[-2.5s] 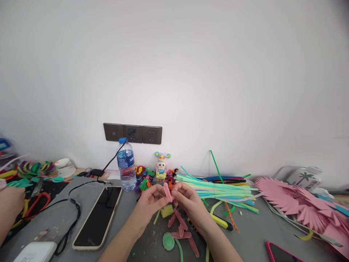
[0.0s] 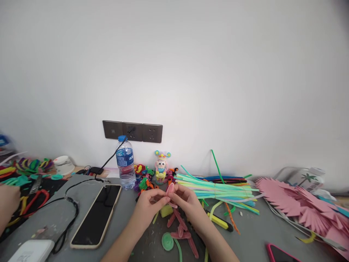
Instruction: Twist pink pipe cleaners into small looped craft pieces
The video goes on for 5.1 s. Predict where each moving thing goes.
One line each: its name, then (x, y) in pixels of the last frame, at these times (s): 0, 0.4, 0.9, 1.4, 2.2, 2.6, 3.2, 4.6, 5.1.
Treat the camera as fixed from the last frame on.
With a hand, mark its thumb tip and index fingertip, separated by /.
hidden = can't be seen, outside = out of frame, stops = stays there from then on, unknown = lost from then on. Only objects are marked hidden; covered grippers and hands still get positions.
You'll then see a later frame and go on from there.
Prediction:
folded pink pipe cleaner: (170, 190) (162, 186) (161, 191) (172, 200) (175, 200) (172, 197) (170, 196) (168, 203) (164, 200)
left hand: (171, 198)/(171, 201) (166, 189)/(166, 195) (165, 190)/(164, 188) (171, 201)/(172, 202) (171, 201)/(174, 204) (170, 199)/(172, 201) (168, 198)/(173, 200) (170, 194)/(171, 206) (166, 190)/(166, 192)
right hand: (169, 191)/(171, 197) (166, 196)/(169, 196) (171, 191)/(171, 195) (174, 188)/(173, 190) (176, 188)/(177, 191) (176, 188)/(178, 192) (175, 188)/(179, 193) (174, 187)/(179, 190) (168, 193)/(169, 192)

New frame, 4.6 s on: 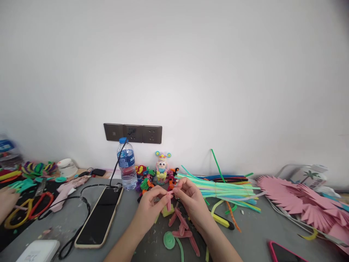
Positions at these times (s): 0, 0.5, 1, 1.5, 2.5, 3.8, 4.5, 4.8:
folded pink pipe cleaner: (169, 202) (165, 199) (164, 195) (163, 192) (167, 193) (160, 188) (163, 192) (167, 197)
folded pink pipe cleaner: (182, 219) (182, 219) (182, 219) (182, 219) (182, 219) (182, 219) (180, 213) (181, 205)
left hand: (171, 193)/(171, 205) (167, 189)/(167, 192) (166, 188)/(165, 190) (165, 189)/(163, 191) (165, 192)/(168, 196) (161, 184)/(162, 190) (165, 189)/(161, 186) (169, 193)/(166, 194)
right hand: (174, 187)/(179, 190) (168, 192)/(169, 191) (167, 193)/(168, 197) (165, 193)/(165, 194) (168, 191)/(170, 197) (172, 197)/(175, 204) (178, 205)/(183, 213) (176, 193)/(182, 204)

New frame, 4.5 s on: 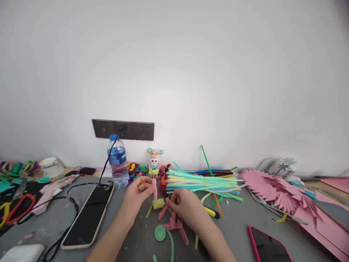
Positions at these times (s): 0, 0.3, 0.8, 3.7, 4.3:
folded pink pipe cleaner: (154, 188) (158, 192) (162, 197) (170, 212) hidden
folded pink pipe cleaner: (171, 207) (171, 200) (166, 197) hidden hidden
left hand: (156, 185)/(152, 182) (160, 189)/(157, 190) (164, 192)/(161, 197) outside (145, 190)/(147, 190)
right hand: (169, 200)/(173, 207) (166, 189)/(172, 199) (164, 194)/(165, 196) (170, 204)/(175, 204) (175, 182)/(177, 189)

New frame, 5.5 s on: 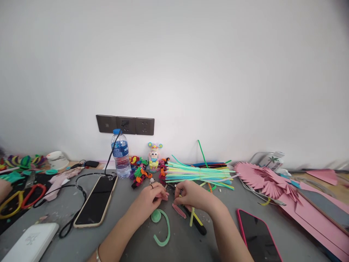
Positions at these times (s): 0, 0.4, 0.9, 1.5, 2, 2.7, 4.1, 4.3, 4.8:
bunch of folded pink pipe cleaners: (164, 194) (160, 189) (159, 187) (156, 181) (148, 175) (155, 180) (165, 197) (162, 198) (162, 197)
left hand: (160, 198)/(167, 201) (163, 187)/(162, 185) (159, 181)/(160, 180) (155, 177)/(157, 174) (143, 172)/(146, 167) (153, 177)/(154, 170) (145, 171)/(147, 172) (146, 172)/(148, 173) (159, 186)/(161, 187)
right hand: (177, 203)/(177, 203) (172, 203)/(174, 204) (163, 183)/(166, 183) (162, 184)/(164, 186) (160, 196)/(160, 199) (153, 183)/(155, 182) (161, 187)/(167, 193) (157, 188)/(164, 192) (157, 182)/(162, 183)

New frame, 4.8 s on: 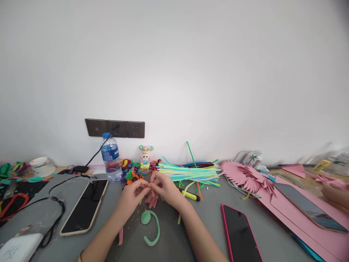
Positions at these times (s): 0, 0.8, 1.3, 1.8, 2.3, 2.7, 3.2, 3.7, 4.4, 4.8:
bunch of folded pink pipe cleaners: (152, 199) (152, 201) (153, 185) (148, 187) (142, 186) (146, 184) (148, 185) (146, 190) (142, 190) (143, 195)
left hand: (149, 188)/(151, 189) (144, 180)/(143, 181) (139, 181)/(138, 184) (148, 182)/(149, 189) (139, 176)/(142, 181) (141, 176)/(146, 179) (147, 180)/(151, 184) (149, 182)/(151, 186) (146, 179)/(148, 181) (148, 180)/(149, 181)
right hand: (147, 184)/(152, 185) (153, 200)/(150, 199) (150, 187)/(154, 191) (149, 184)/(151, 186) (154, 177)/(153, 177) (147, 182)/(151, 181) (150, 184)/(147, 176) (150, 181)/(148, 177) (154, 176)/(153, 180) (145, 185)/(149, 187)

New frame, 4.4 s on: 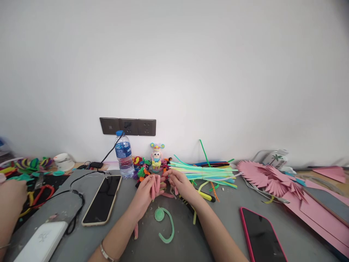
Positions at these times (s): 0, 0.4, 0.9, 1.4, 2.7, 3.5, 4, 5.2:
bunch of folded pink pipe cleaners: (155, 187) (157, 192) (153, 193) (148, 186) (151, 187) (150, 188) (148, 186) (150, 191)
folded pink pipe cleaner: hidden hidden (163, 175) (162, 176) (164, 174) (161, 176) (159, 178) (163, 185)
left hand: (159, 176)/(161, 178) (161, 177)/(161, 178) (163, 179)/(160, 183) (158, 180)/(157, 183) (162, 181)/(161, 182) (159, 182)/(160, 186) (158, 181)/(159, 184) (163, 188)/(164, 190)
right hand: (166, 174)/(165, 178) (158, 182)/(162, 184) (165, 172)/(167, 177) (162, 174)/(166, 180) (164, 174)/(165, 180) (168, 171)/(167, 171) (159, 178)/(159, 180) (165, 177)/(165, 184)

